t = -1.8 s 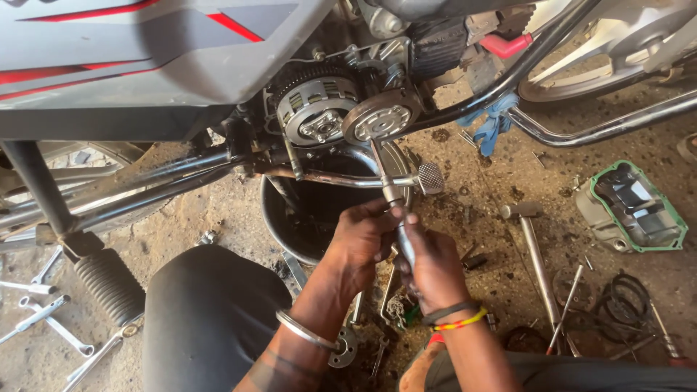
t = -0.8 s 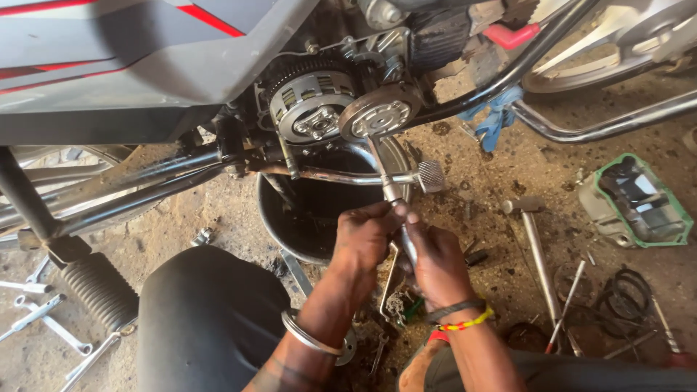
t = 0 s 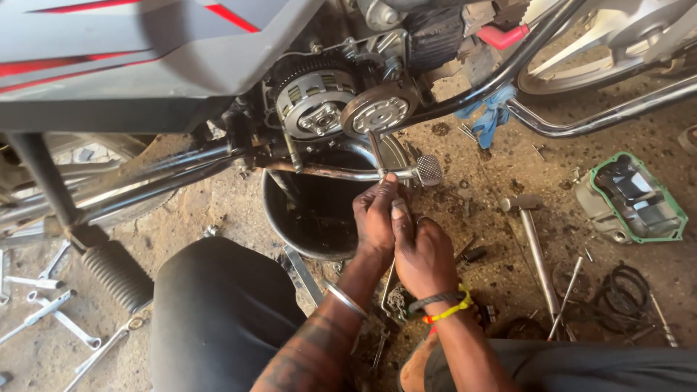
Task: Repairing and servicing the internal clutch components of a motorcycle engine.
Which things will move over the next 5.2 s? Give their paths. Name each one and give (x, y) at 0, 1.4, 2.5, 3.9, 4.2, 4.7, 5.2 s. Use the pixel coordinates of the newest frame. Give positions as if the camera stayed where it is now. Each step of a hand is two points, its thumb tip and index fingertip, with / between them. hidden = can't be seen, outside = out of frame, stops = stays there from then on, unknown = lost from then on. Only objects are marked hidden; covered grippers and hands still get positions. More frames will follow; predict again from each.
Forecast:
metal impact screwdriver: (392, 205) (433, 210) (458, 220) (437, 195) (441, 186) (442, 190) (447, 193)
left hand: (393, 177)/(404, 195) (409, 144)/(424, 149) (412, 131)/(410, 121) (403, 126)/(423, 121) (415, 143)/(435, 141) (441, 198)/(452, 210) (444, 187)/(453, 198)
right hand: (397, 210)/(404, 232) (441, 234)/(434, 205) (473, 246)/(465, 216) (433, 217)/(443, 189) (438, 216)/(456, 187) (474, 202)/(454, 209) (481, 222)/(458, 215)

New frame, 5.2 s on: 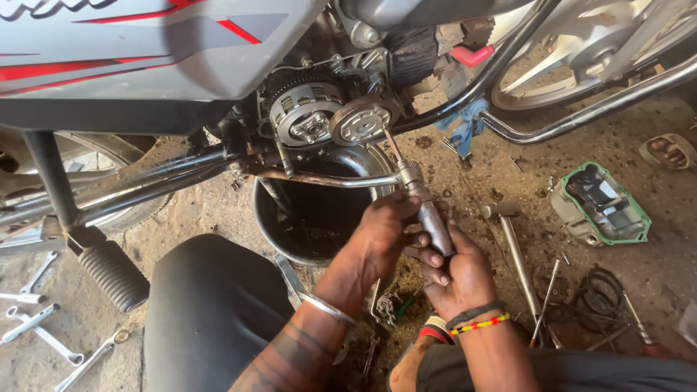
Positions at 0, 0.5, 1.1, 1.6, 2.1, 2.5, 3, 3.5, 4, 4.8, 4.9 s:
left hand: (416, 189)/(426, 201) (407, 195)/(416, 196) (413, 195)/(421, 202) (417, 195)/(426, 203) (429, 197)/(425, 201) (430, 206)/(419, 203) (427, 201)/(415, 199) (423, 201)/(418, 198) stops
right hand: (451, 221)/(432, 216) (451, 215)/(422, 225) (436, 225)/(411, 241) (458, 223)/(431, 240) (447, 227)/(429, 244) (435, 235)/(437, 240) (427, 235)/(436, 230) (443, 228)/(436, 236) (440, 227)/(430, 231) (426, 219)/(427, 251) (432, 218)/(425, 254)

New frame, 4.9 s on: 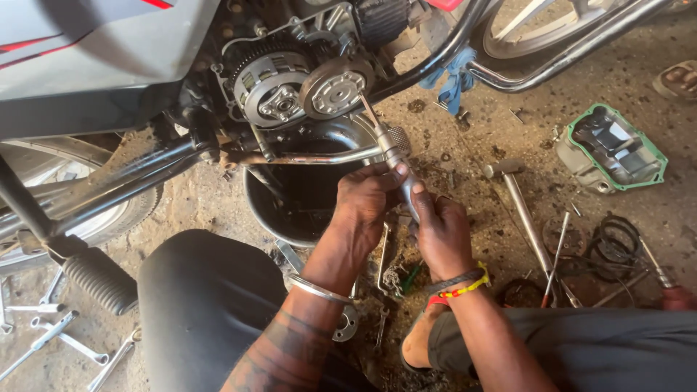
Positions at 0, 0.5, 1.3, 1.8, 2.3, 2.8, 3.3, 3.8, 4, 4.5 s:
left hand: (404, 167)/(405, 164) (402, 168)/(404, 166) (387, 159)/(394, 163) (396, 159)/(399, 154) (395, 149)/(396, 149) (389, 146)/(393, 154) (388, 142)/(395, 151) (387, 140)/(388, 143) (387, 143)/(384, 148) (367, 142)/(395, 132)
right hand: (418, 188)/(415, 225) (405, 191)/(421, 217) (397, 196)/(420, 213) (415, 177)/(405, 194) (410, 187)/(405, 196) (407, 193)/(414, 189) (419, 181)/(421, 175) (411, 175)/(402, 178) (409, 183)/(400, 190) (394, 171)/(403, 192)

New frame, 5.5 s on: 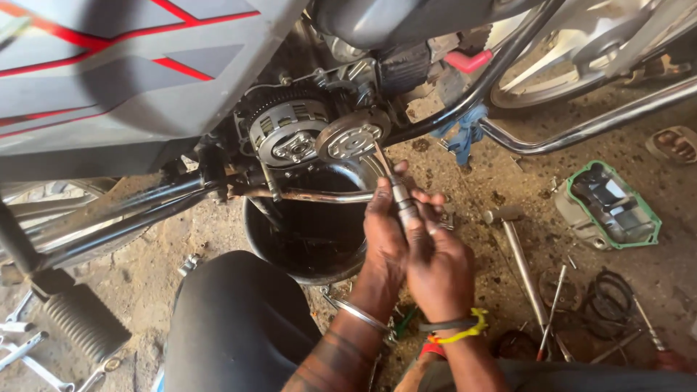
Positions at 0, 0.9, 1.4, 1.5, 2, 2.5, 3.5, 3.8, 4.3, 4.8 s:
metal impact screwdriver: (406, 210) (406, 215) (398, 200) (399, 200) (398, 201) (397, 198) (381, 229) (384, 224) (379, 221) (376, 223)
left hand: (379, 182)/(408, 170) (377, 168)/(395, 160) (378, 163)/(394, 158) (379, 162)/(396, 155) (376, 163)/(393, 151) (370, 168)/(408, 159) (349, 173)/(370, 166) (356, 168)/(374, 162) (356, 166)/(377, 161) (347, 171)/(372, 165)
right hand: (412, 222)/(417, 206) (404, 246)/(422, 212) (396, 237)/(415, 207) (396, 236)/(415, 205) (400, 243)/(413, 209) (413, 213)/(401, 214) (381, 255)/(388, 223) (382, 249)/(392, 216) (380, 249)/(383, 216) (381, 242)/(380, 215)

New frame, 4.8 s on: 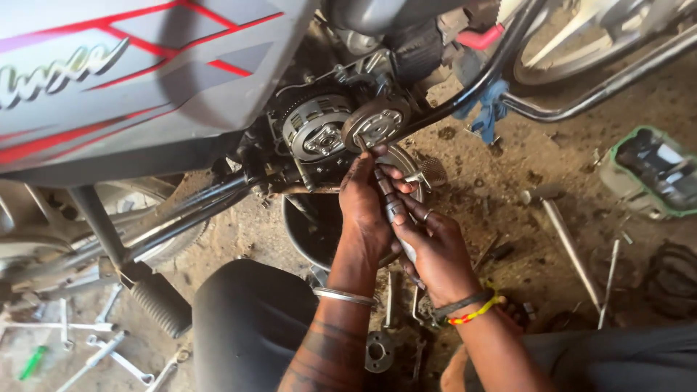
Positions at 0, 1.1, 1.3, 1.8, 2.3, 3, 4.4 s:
metal impact screwdriver: (392, 204) (394, 199) (395, 208) (396, 210) (391, 206) (410, 225) (395, 204)
left hand: (363, 157)/(385, 150) (366, 151)/(388, 166) (362, 160)/(383, 175) (370, 168)/(396, 178) (368, 167)/(391, 176) (378, 166)/(399, 183) (371, 181)/(402, 176)
right hand: (397, 219)/(396, 196) (406, 207)/(393, 212) (415, 211)/(410, 233) (397, 223)/(403, 200) (390, 224)/(399, 200) (422, 221)/(414, 233) (405, 220)/(407, 222)

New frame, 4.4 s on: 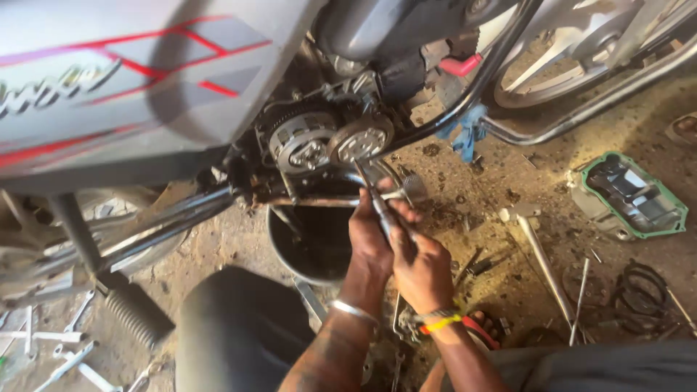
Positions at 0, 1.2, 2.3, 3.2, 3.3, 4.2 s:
metal impact screwdriver: (384, 216) (385, 235) (380, 219) (392, 213) (393, 219) (384, 226)
steel-handled hammer: (541, 261) (541, 261) (541, 261) (541, 261) (541, 261) (520, 260)
left hand: (362, 193)/(391, 188) (364, 192)/(381, 199) (357, 183)/(376, 189) (403, 200)/(408, 193) (403, 207)/(409, 197) (392, 213)/(396, 204)
right hand: (394, 231)/(396, 233) (404, 240)/(391, 238) (390, 227)/(392, 247) outside (591, 258)/(589, 260) (515, 278)/(525, 272)

